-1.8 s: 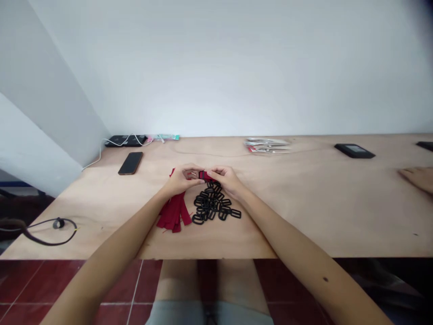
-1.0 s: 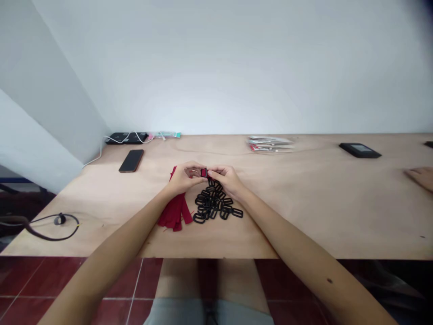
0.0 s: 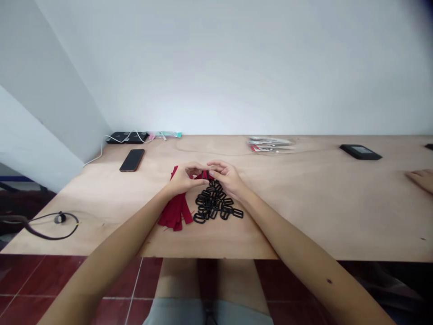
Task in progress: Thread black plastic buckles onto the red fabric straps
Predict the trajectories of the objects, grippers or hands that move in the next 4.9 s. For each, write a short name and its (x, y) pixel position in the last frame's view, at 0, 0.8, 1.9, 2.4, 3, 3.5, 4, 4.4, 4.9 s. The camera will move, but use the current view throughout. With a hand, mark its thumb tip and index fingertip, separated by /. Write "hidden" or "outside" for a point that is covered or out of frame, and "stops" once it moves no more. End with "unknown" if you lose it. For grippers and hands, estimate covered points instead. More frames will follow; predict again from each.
black plastic buckle: (204, 174) (202, 172) (199, 168) (204, 173) hidden hidden (207, 171) (210, 169) (215, 167)
left hand: (210, 183)/(208, 171) (207, 176)/(209, 167) (205, 175)/(203, 164) (209, 180)/(207, 170) (210, 183)/(210, 172) (209, 181)/(207, 170) (207, 174)/(201, 168) (205, 172)/(203, 175) (196, 164)/(195, 168)
right hand: (209, 173)/(208, 165) (205, 174)/(211, 178) (213, 166)/(211, 163) (208, 172)/(207, 167) (206, 175)/(205, 166) (207, 173)/(207, 164) (208, 170)/(208, 165) (206, 175)/(203, 170) (210, 172)/(210, 165)

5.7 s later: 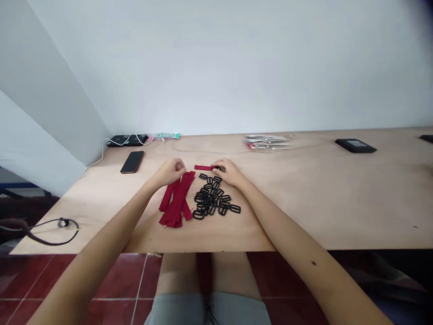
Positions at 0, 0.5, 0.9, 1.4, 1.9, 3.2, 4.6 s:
red fabric strap: hidden (167, 189) (158, 190) (183, 175) (179, 175) (186, 174) (205, 166)
black plastic buckle: (204, 177) (204, 177) (203, 177) (205, 170) (206, 168) (204, 171) (197, 170)
left hand: (187, 172)/(185, 172) (176, 187)/(177, 181) (174, 179)/(178, 173) (197, 169)/(193, 173) (196, 173)/(200, 172) (201, 170)/(203, 170) (203, 175)/(202, 166)
right hand: (213, 170)/(210, 168) (212, 167)/(208, 165) (202, 179)/(204, 176) (206, 170)/(205, 170) (206, 167)/(208, 167) (205, 170)/(205, 170) (213, 164)/(211, 158)

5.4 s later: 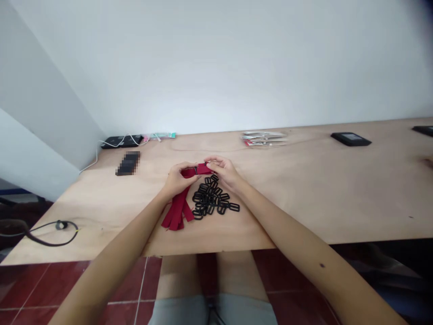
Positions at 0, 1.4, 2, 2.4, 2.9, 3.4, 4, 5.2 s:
red fabric strap: (201, 169) (197, 175) (199, 174) (182, 169) (182, 170) (188, 170) (193, 169) (199, 168)
black plastic buckle: hidden hidden hidden (203, 189) (202, 183) (203, 168) (203, 167) (199, 168)
left hand: (200, 175)/(199, 166) (203, 177)/(207, 169) (195, 176)/(198, 177) (187, 171)/(196, 166) (192, 169)/(196, 170) (193, 170)/(197, 171) stops
right hand: (206, 165)/(205, 161) (203, 169)/(208, 174) (203, 169)/(209, 175) (203, 195)/(203, 191) (203, 183)/(203, 181) (206, 168)/(207, 166) (207, 165)/(209, 165) (202, 167)/(204, 170)

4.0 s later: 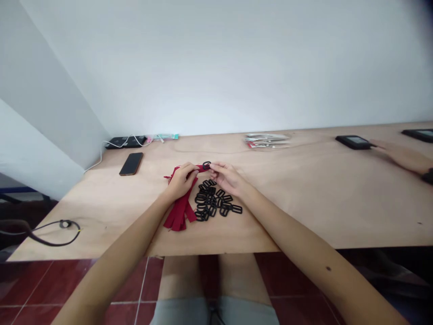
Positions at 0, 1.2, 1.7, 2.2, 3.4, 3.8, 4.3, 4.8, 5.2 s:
red fabric strap: (196, 170) (202, 169) (210, 166) (210, 166) (208, 168) (207, 170) (201, 172) stops
black plastic buckle: (206, 168) (202, 169) (203, 172) (203, 170) (201, 171) (200, 176) (199, 172) (202, 175) (202, 173)
left hand: (198, 171)/(201, 173) (199, 171)/(202, 172) (203, 180)/(203, 165) (198, 173)/(202, 166) (200, 176)/(202, 168) (202, 180)/(203, 172) (204, 178)/(202, 168) (207, 181)/(206, 172) (207, 181)/(205, 170)
right hand: (210, 166)/(212, 166) (205, 168)/(207, 172) (220, 157)/(223, 162) (221, 158)/(222, 158) (222, 156)/(226, 161) (215, 161)/(214, 159) (206, 172)/(204, 164) (205, 177)/(202, 166) (206, 174)/(208, 175)

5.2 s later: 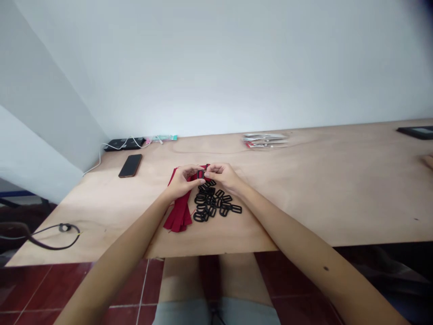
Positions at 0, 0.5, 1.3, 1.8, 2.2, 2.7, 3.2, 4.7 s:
right hand: (204, 175)/(207, 175) (206, 174)/(208, 171) (198, 183)/(205, 172) (211, 164)/(210, 163) (213, 163)/(216, 165) (207, 169)/(206, 161) (204, 176)/(201, 166) (206, 174)/(203, 164)

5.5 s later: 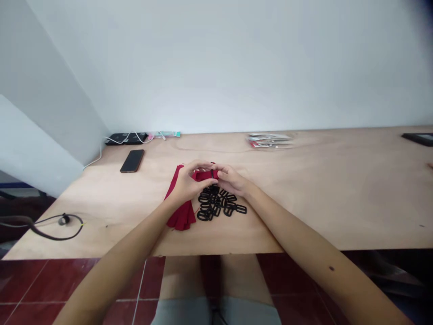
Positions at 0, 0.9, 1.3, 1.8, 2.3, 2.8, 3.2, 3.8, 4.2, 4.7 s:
red fabric strap: (204, 175) (224, 152) (205, 168) (203, 171) (206, 174) (206, 174) (206, 174) hidden hidden hidden
black plastic buckle: (212, 173) (230, 159) (222, 164) (213, 170) (214, 171) (214, 171) hidden hidden hidden hidden
black plastic buckle: (216, 174) (233, 162) (226, 166) (218, 170) hidden hidden hidden hidden hidden hidden
red fabric strap: hidden hidden hidden (167, 196) (171, 189) (178, 185) (184, 181) (189, 183) (196, 179) (201, 179)
left hand: (217, 180)/(211, 167) (197, 169)/(200, 165) (194, 180)/(197, 177) (188, 180)/(192, 170) (193, 171)/(189, 169) (198, 169)/(196, 171) (202, 171)/(203, 176) (209, 180)/(208, 185) (209, 179)/(208, 181) (211, 186)/(210, 176)
right hand: (217, 173)/(210, 171) (229, 153)/(229, 155) (212, 167)/(210, 169) (211, 172)/(210, 169) (215, 175)/(215, 177) (218, 185)/(218, 179) (215, 177)/(212, 174) (210, 178)/(207, 175) (209, 175)/(209, 176) (209, 177)/(210, 180)

